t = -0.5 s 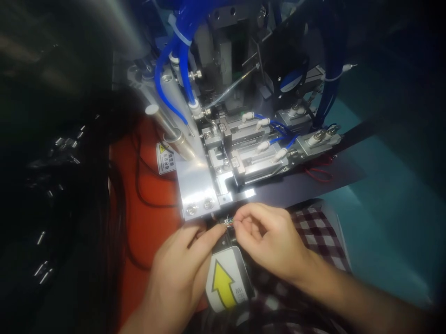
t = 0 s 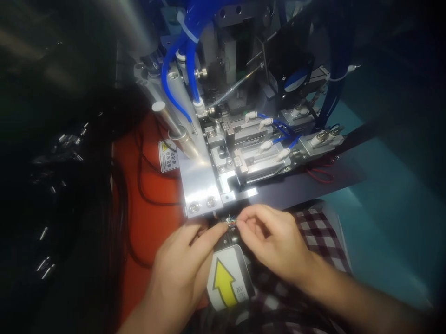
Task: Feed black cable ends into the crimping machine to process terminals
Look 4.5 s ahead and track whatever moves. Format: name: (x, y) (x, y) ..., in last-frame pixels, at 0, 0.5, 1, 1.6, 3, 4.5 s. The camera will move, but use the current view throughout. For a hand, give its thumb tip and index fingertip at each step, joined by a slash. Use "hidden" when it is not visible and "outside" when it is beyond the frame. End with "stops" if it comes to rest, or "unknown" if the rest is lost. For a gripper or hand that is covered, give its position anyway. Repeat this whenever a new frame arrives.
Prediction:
right hand: (241, 222)/(240, 229) (243, 223)/(240, 231) (240, 222)/(238, 231) (238, 220)/(240, 224) (233, 223)/(235, 226) (232, 225)/(238, 229)

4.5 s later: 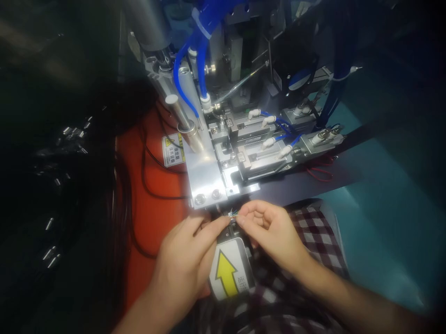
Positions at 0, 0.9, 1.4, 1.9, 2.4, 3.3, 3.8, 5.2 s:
left hand: (210, 234)/(226, 220) (211, 235)/(225, 221) (212, 234)/(227, 220) (210, 236)/(225, 220) (208, 239)/(225, 220) (208, 239)/(225, 220) (209, 236)/(225, 220) (204, 244)/(226, 220)

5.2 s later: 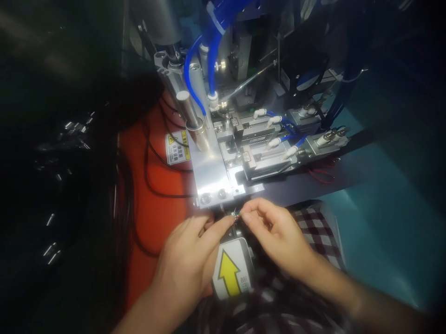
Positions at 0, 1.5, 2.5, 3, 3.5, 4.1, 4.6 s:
right hand: (244, 215)/(242, 223) (242, 213)/(242, 222) (239, 211)/(243, 220) stops

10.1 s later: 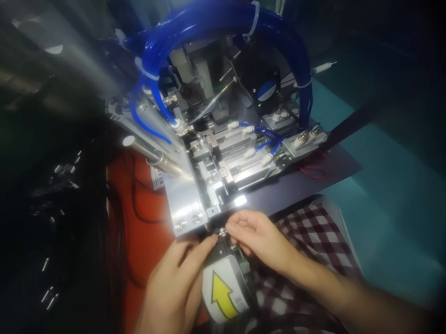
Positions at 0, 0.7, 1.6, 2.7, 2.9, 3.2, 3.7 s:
black cable with stripped end: (220, 234) (215, 236) (206, 248) (204, 256) (203, 255) (203, 254) (172, 282)
left hand: (200, 260)/(216, 240) (181, 265)/(206, 245) (182, 263)/(196, 250) (184, 263)/(198, 251) (183, 263)/(198, 252) (183, 263)/(197, 250) (154, 289)/(165, 279)
right hand: (223, 223)/(231, 235) (225, 225)/(234, 240) (225, 227)/(232, 239) (227, 229)/(231, 240) (224, 230)/(232, 240) (225, 228)/(230, 243) (225, 232)/(231, 245)

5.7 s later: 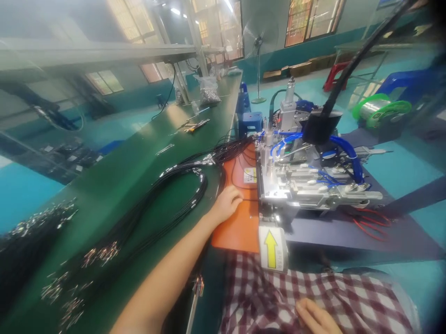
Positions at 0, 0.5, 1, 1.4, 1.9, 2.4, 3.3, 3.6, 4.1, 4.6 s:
black cable with stripped end: hidden (216, 247) (243, 241) (245, 221) (248, 225) (250, 219) (282, 231) (279, 227) stops
bundle of black cables: (219, 190) (219, 190) (219, 190) (209, 219) (220, 221) (223, 218) (237, 204) stops
left hand: (247, 201)/(247, 192) (209, 246)/(208, 258) (233, 233)/(239, 238) (232, 188)/(234, 184) (232, 181)/(228, 176) (236, 169)/(231, 162) (277, 235)/(285, 235) (277, 230)/(280, 232) (276, 228)/(279, 230) (283, 232)/(280, 240)

